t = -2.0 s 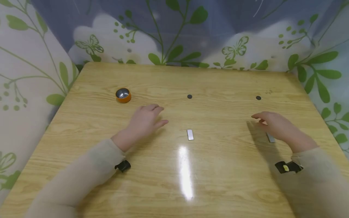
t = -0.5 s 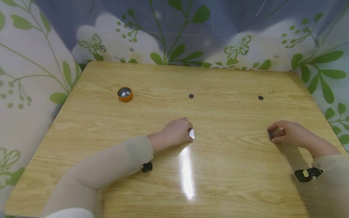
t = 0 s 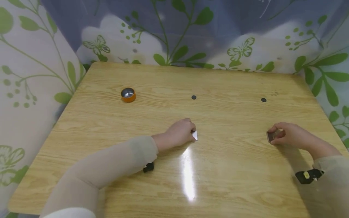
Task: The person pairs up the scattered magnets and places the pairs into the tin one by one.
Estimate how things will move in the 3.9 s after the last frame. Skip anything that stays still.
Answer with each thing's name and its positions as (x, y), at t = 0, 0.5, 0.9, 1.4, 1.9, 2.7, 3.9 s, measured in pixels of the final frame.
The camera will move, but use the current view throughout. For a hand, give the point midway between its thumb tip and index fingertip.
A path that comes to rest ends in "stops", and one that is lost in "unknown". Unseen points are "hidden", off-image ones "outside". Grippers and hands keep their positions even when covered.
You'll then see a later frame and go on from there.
silver rectangular magnet: (195, 135) (198, 136) (200, 137) (201, 137) (205, 137) (211, 137) (220, 139)
silver rectangular magnet: (270, 137) (270, 137) (268, 137) (267, 137) (267, 137) (264, 137) (259, 138)
left hand: (195, 135) (197, 137) (198, 138) (199, 138) (202, 137) (209, 138) (217, 140)
right hand: (264, 136) (263, 137) (262, 137) (261, 138) (259, 138) (258, 137) (255, 138)

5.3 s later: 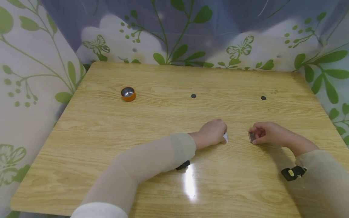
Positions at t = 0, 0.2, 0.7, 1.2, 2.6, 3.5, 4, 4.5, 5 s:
silver rectangular magnet: (226, 137) (225, 137) (228, 137) (231, 137) (235, 137) stops
silver rectangular magnet: (252, 137) (251, 137) (249, 137) (247, 137) (240, 138) stops
left hand: (222, 139) (222, 138) (225, 138) (227, 138) (228, 135) (197, 120) (178, 114) (164, 109) (143, 107)
right hand: (247, 137) (246, 137) (244, 137) (243, 138) (237, 138) stops

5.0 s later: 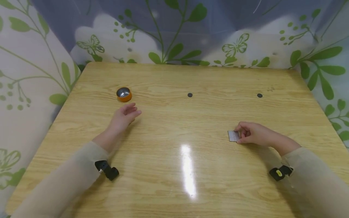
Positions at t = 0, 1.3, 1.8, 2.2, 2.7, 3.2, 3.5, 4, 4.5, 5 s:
silver rectangular magnet: (231, 136) (230, 136) (233, 136) (233, 133) (231, 127) (223, 122) (218, 121) (215, 122) (205, 120) (198, 117)
silver rectangular magnet: (236, 136) (234, 136) (239, 137) (239, 135) (236, 129) (227, 125) (223, 123) (219, 124) (210, 123) (202, 119)
left hand: (139, 107) (127, 94) (128, 98) stops
right hand: (233, 136) (231, 136) (233, 133) (236, 129) (234, 123) (226, 120) (222, 119) (218, 119) (209, 117) (202, 115)

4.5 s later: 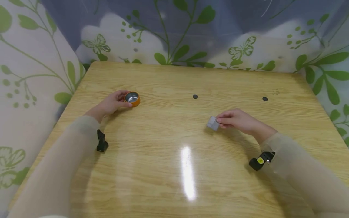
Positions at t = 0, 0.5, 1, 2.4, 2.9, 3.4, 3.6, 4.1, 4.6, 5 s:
silver rectangular magnet: (211, 122) (203, 118) (196, 114) (174, 104) (166, 102) (157, 98) (151, 95) (141, 91) (135, 91) (135, 93)
silver rectangular magnet: (215, 125) (207, 121) (200, 117) (177, 108) (169, 106) (160, 102) (154, 99) (143, 95) (136, 95) (136, 98)
right hand: (215, 119) (208, 116) (201, 113) (179, 104) (172, 101) (163, 98) (158, 96) (148, 93) (141, 93) (140, 95)

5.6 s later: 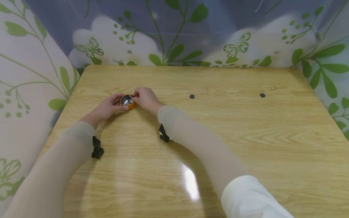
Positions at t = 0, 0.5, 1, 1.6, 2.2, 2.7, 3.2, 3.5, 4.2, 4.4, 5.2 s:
black round magnet: (262, 95) (262, 95) (262, 95) (262, 95) (262, 95) (262, 95) (262, 95) (262, 95) (262, 95) (263, 95) (256, 99)
left hand: (130, 101) (130, 102) (131, 102) (128, 101) (129, 112) (147, 112) (163, 107) (175, 103) (188, 96) (190, 96) (194, 97)
right hand: (135, 99) (147, 102) (166, 106) (183, 111) (207, 112) (221, 112) (233, 109) (239, 108) (258, 99) (259, 98) (252, 100)

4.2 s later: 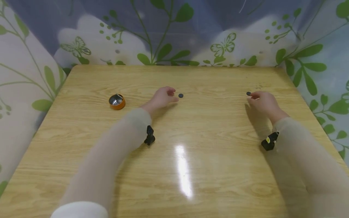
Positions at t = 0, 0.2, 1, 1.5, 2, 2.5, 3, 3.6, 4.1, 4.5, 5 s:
black round magnet: (181, 96) (181, 96) (183, 96) (187, 96) (195, 97) (202, 98) (206, 99) (210, 99) (212, 99) (213, 99) (215, 99)
black round magnet: (249, 93) (248, 93) (242, 97) (233, 99) (225, 100) (219, 101) (215, 100) stops
left hand: (177, 96) (179, 96) (183, 97) (187, 97) (194, 99) (201, 99) (205, 99) (209, 99) (212, 99) (211, 98) (198, 97)
right hand: (244, 98) (246, 97) (239, 99) (231, 99) (223, 101) (218, 102) (216, 101) (215, 101) stops

